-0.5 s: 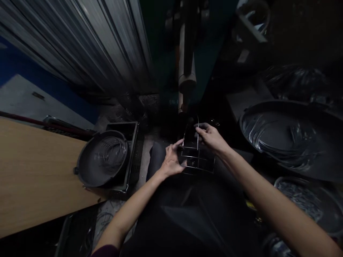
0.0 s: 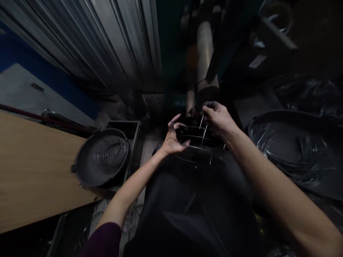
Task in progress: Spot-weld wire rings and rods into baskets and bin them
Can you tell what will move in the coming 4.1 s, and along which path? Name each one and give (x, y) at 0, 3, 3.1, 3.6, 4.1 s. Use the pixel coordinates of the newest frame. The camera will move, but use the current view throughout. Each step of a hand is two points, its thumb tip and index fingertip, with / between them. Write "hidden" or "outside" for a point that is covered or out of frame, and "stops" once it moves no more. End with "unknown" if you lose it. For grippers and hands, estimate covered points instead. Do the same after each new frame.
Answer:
round wire basket: (200, 146) (193, 136) stops
left hand: (190, 143)/(178, 118) (155, 158)/(148, 148) (167, 158)/(163, 147) (304, 197)/(301, 169) (248, 166)/(250, 170)

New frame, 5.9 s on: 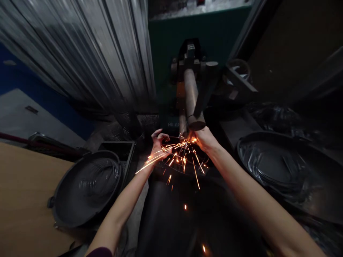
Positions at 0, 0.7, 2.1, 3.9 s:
round wire basket: (185, 153) (220, 226) (194, 204) (191, 154)
curved wire handle: hidden (224, 151) (208, 171) hidden
curved wire handle: hidden (233, 152) (210, 172) hidden
left hand: (172, 148)/(163, 132) (201, 218)/(198, 182) (178, 220)/(187, 203) (184, 153)/(183, 136)

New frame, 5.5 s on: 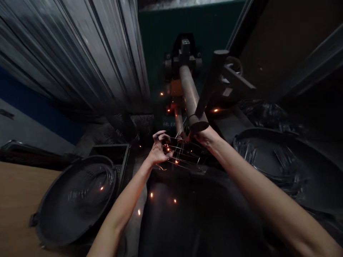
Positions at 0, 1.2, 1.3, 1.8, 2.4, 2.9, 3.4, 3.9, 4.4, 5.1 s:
round wire basket: (185, 153) outside outside outside outside (212, 248) (211, 241) (212, 242) (206, 241) (211, 254)
curved wire handle: hidden (222, 175) (213, 179) (191, 161) hidden hidden hidden hidden (186, 142) (189, 152)
curved wire handle: hidden (222, 174) (213, 177) (191, 161) hidden hidden hidden hidden (186, 142) (189, 152)
left hand: (174, 151)/(168, 138) (204, 182)/(201, 188) (199, 181)/(197, 189) (184, 168)/(187, 162) (181, 150)/(183, 145) (180, 147)/(181, 141) (179, 145)/(178, 147) (181, 146)/(180, 147) (175, 146)/(174, 150) (156, 169)/(161, 167)

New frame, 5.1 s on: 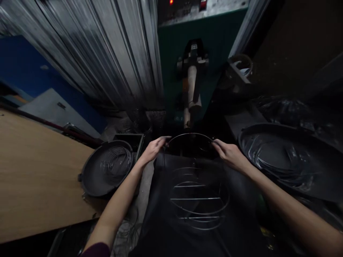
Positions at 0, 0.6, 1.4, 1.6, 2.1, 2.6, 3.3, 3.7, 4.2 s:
round wire basket: (198, 196) (179, 164) (179, 148) (176, 147) (170, 143) (169, 141) stops
curved wire handle: (190, 133) (197, 132) (198, 132) (195, 134) (186, 132) (187, 133) (185, 131) (183, 131) (180, 127)
curved wire handle: (190, 133) (198, 135) (200, 138) (196, 140) (189, 139) (189, 140) (187, 137) (185, 137) (184, 133)
left hand: (165, 142)/(169, 144) (162, 151)/(164, 156) (168, 139)/(170, 139) (165, 139)/(168, 139) (161, 138)/(164, 138) (158, 139)/(162, 139) (157, 136)/(161, 136) (157, 134)/(161, 135) (156, 132)/(159, 133)
right hand: (214, 144)/(211, 147) (277, 188)/(271, 185) (298, 211)/(291, 207) (294, 197)/(291, 194) (200, 134)/(201, 136) (196, 134)/(197, 136) (190, 132)/(194, 133) (190, 131)/(193, 131) (198, 138)/(201, 139)

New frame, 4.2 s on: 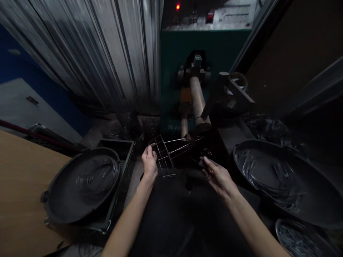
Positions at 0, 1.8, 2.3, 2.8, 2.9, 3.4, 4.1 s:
round wire basket: (162, 156) (179, 168) (169, 161) (164, 159) (162, 158) (164, 159) (167, 158)
curved wire handle: (180, 140) (204, 155) (195, 150) (187, 149) (185, 149) (187, 147) (186, 144)
curved wire handle: (183, 148) (206, 163) (197, 159) (189, 156) (188, 156) (189, 155) (188, 152)
left hand: (151, 145)/(155, 145) (169, 156)/(170, 153) (160, 155)/(162, 152) (152, 153)/(156, 151) (151, 152)/(155, 150) (154, 149)/(158, 148) (154, 146)/(158, 145)
right hand: (201, 157)/(203, 158) (294, 244)/(293, 251) (250, 192)/(247, 190) (197, 155)/(197, 154) (196, 154)/(197, 153) (192, 150)/(197, 151) (193, 148)/(197, 149)

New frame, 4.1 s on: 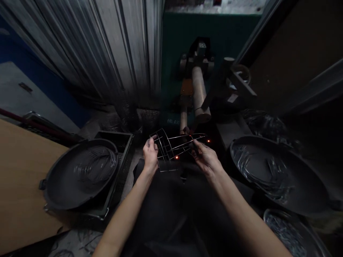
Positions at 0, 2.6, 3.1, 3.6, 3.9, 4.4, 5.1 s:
round wire basket: hidden hidden (175, 163) (182, 182) (181, 181) (185, 182) (185, 182)
left hand: (153, 137)/(157, 136) (67, 161)/(71, 158) (146, 154)/(154, 153) (180, 182)/(179, 165) (179, 180)/(183, 164) (215, 178)/(216, 165) (215, 183)/(218, 187)
right hand: (192, 140)/(196, 141) (170, 206)/(175, 204) (199, 182)/(208, 153) (241, 172)/(239, 165) (258, 184)/(257, 183) (303, 159)/(299, 160) (223, 160)/(219, 165)

